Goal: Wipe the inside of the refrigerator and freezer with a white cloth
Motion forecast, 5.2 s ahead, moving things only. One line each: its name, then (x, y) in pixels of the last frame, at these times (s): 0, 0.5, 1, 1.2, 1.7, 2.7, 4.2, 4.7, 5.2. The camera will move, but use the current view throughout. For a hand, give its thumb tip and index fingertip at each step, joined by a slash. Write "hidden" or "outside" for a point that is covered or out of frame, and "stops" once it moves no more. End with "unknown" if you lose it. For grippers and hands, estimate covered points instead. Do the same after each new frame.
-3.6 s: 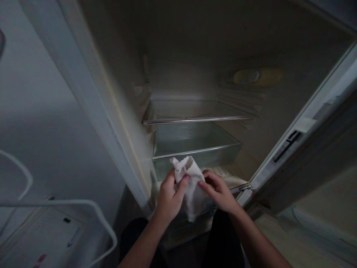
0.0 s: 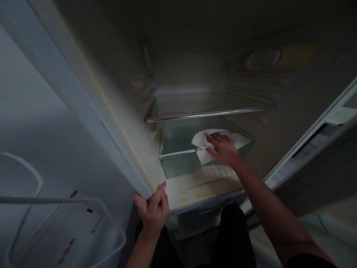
white cloth: (215, 144) (226, 148) (178, 184) (176, 185) (246, 174) (219, 177) hidden hidden (217, 171)
right hand: (208, 146)/(207, 137) (220, 156)/(220, 144) (168, 202)/(165, 194) (171, 199)/(165, 189) (246, 181)/(242, 171) (209, 192)/(204, 174) unknown

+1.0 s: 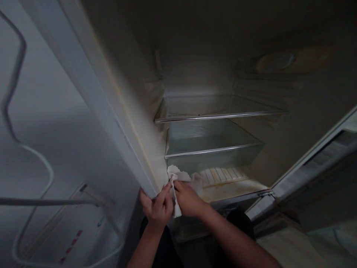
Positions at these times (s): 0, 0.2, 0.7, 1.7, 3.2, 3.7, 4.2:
white cloth: (182, 185) (180, 186) (252, 180) (224, 180) hidden hidden (221, 175)
right hand: (171, 203)/(168, 194) (174, 199)/(169, 189) (251, 187)/(247, 176) (212, 195)/(209, 177) unknown

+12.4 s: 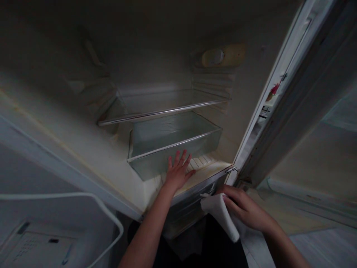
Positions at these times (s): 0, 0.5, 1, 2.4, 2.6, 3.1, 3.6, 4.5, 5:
white cloth: (221, 213) (218, 210) (216, 203) (192, 193) (190, 197) (196, 200) (196, 200) (207, 196) (200, 167)
left hand: (194, 171)/(190, 157) (207, 210)/(209, 194) (205, 209)/(209, 193) (177, 191)/(181, 183) (182, 194)/(188, 191) (186, 214)/(185, 216) (183, 221)/(178, 223) (214, 253)/(208, 238) (139, 189)/(115, 192)
right hand: (221, 197)/(221, 206) (218, 185)/(218, 193) (220, 182)/(217, 181) (222, 181)/(220, 179) (203, 198)/(202, 199) (192, 203)/(193, 195) (195, 201)/(198, 194) unknown

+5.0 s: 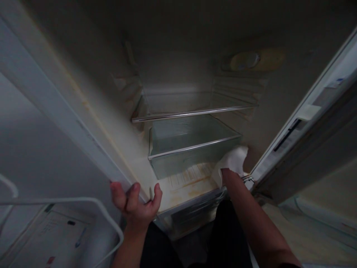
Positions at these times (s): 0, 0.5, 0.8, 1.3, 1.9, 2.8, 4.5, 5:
white cloth: (217, 171) (212, 154) (189, 156) (174, 159) (228, 154) (181, 182) (232, 169) (229, 180)

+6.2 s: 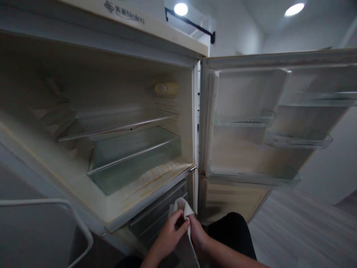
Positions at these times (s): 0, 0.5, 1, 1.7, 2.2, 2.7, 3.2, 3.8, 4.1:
white cloth: (184, 216) (229, 191) (238, 95) (224, 111) (217, 120) (244, 126) (216, 111) (256, 101) (237, 108)
left hand: (191, 222)/(188, 225) (226, 221)/(228, 206) (238, 184)/(231, 173) (234, 183)/(228, 177) (234, 183)/(228, 176) (232, 185)/(228, 175) (231, 185)/(227, 176) (228, 187)/(225, 177) (228, 188)/(225, 178)

